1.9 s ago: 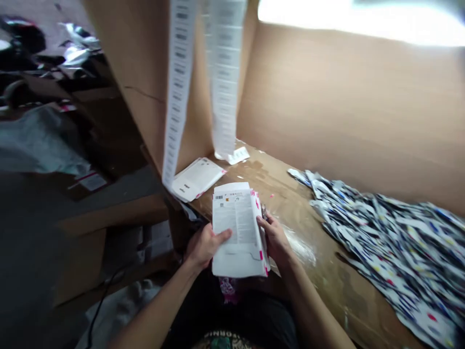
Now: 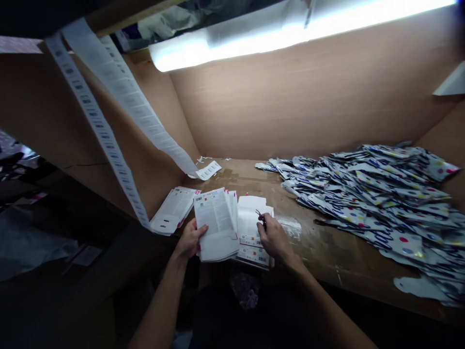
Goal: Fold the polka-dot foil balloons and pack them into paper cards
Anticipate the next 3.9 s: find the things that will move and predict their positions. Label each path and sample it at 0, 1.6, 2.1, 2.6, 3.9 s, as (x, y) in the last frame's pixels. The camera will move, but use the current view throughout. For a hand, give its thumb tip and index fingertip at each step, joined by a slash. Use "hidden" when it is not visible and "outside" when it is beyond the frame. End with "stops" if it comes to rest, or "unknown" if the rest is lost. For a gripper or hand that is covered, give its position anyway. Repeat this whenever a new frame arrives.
stack of birthday paper cards: (216, 225) (200, 213) (200, 213) (204, 250) (223, 301)
stack of birthday paper cards: (253, 231) (214, 255) stops
small dark thread snips: (262, 218) (226, 194) (216, 186) (217, 227) (228, 250)
left hand: (210, 225)/(209, 217) (191, 212)/(187, 209) (200, 213)/(195, 203) (200, 228)/(202, 222) (221, 268)/(223, 257)
right hand: (256, 225)/(254, 220) (214, 199)/(219, 194) (207, 189)/(213, 192) (216, 235)/(214, 238) (230, 255)/(233, 259)

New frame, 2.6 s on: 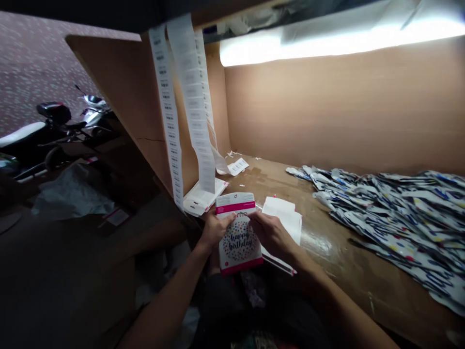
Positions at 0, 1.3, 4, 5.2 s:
stack of birthday paper cards: (238, 234) (248, 285) (270, 314) (211, 188)
small dark thread snips: (254, 216) (259, 241) hidden (328, 253)
left hand: (237, 213)/(237, 209) (253, 254)/(253, 246) (257, 263)/(254, 248) (218, 187)/(212, 181)
right hand: (253, 223)/(250, 225) (262, 245)/(262, 251) (286, 278)/(276, 259) (319, 250)/(317, 250)

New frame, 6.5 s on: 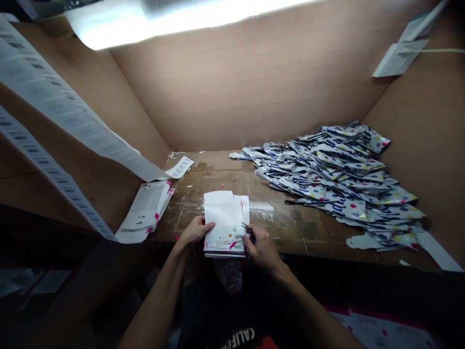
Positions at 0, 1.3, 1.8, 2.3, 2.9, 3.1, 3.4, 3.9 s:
stack of birthday paper cards: (225, 223) (191, 272) (175, 217) (173, 223) (193, 290) (196, 295) (199, 311) (197, 324)
small dark thread snips: (248, 232) hidden (202, 207) (200, 201) (204, 251) (207, 255) (208, 255) (210, 257)
left hand: (218, 225)/(216, 222) (174, 239)/(179, 230) unknown
right hand: (246, 236)/(245, 230) (186, 258)/(189, 252) (195, 209)/(193, 201) (195, 203)/(198, 200) (205, 257)/(207, 258) (208, 260)/(214, 263) (218, 265)/(223, 270) (216, 264)/(221, 267)

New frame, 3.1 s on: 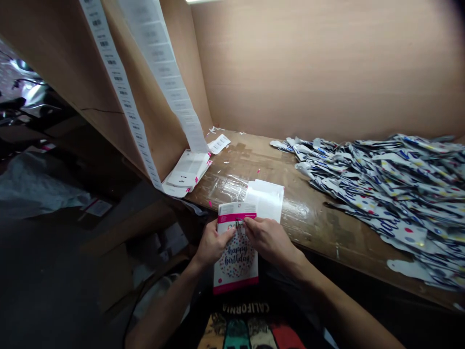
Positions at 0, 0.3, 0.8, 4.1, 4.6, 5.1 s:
stack of birthday paper cards: (236, 247) (236, 259) (237, 266) (266, 231) (243, 163) (215, 138)
small dark thread snips: (243, 221) (244, 222) (246, 223) hidden (310, 211) hidden
left hand: (236, 228)/(237, 224) (242, 238)/(244, 230) (240, 242)/(241, 228) unknown
right hand: (246, 225)/(247, 230) (251, 232)/(254, 239) (252, 230)/(254, 235) (308, 244)/(302, 239) (307, 217)/(303, 207) (297, 221)/(292, 217)

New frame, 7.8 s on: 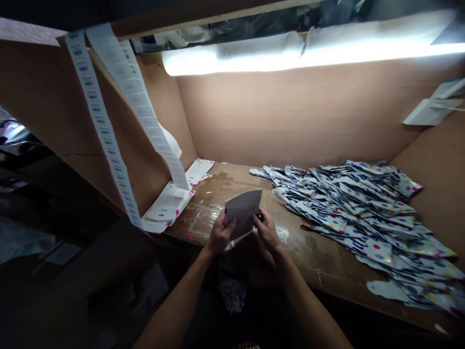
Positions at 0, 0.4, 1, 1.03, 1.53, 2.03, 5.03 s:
stack of birthday paper cards: (242, 213) (243, 266) (245, 218) (246, 218) (246, 224) (235, 251) (245, 278)
small dark thread snips: (259, 215) (266, 215) (275, 214) (274, 214) (270, 216) (248, 229) hidden
left hand: (232, 218)/(234, 212) (236, 222)/(239, 212) (237, 215)/(233, 211) (237, 215)/(232, 211) (245, 219)/(244, 212) (234, 232)/(234, 232) (227, 264)/(230, 271)
right hand: (252, 217)/(249, 214) (241, 249)/(233, 245) (268, 214)/(267, 207) (267, 214)/(266, 207) (264, 215)/(263, 217) (248, 233)/(250, 241) (274, 284)/(268, 281)

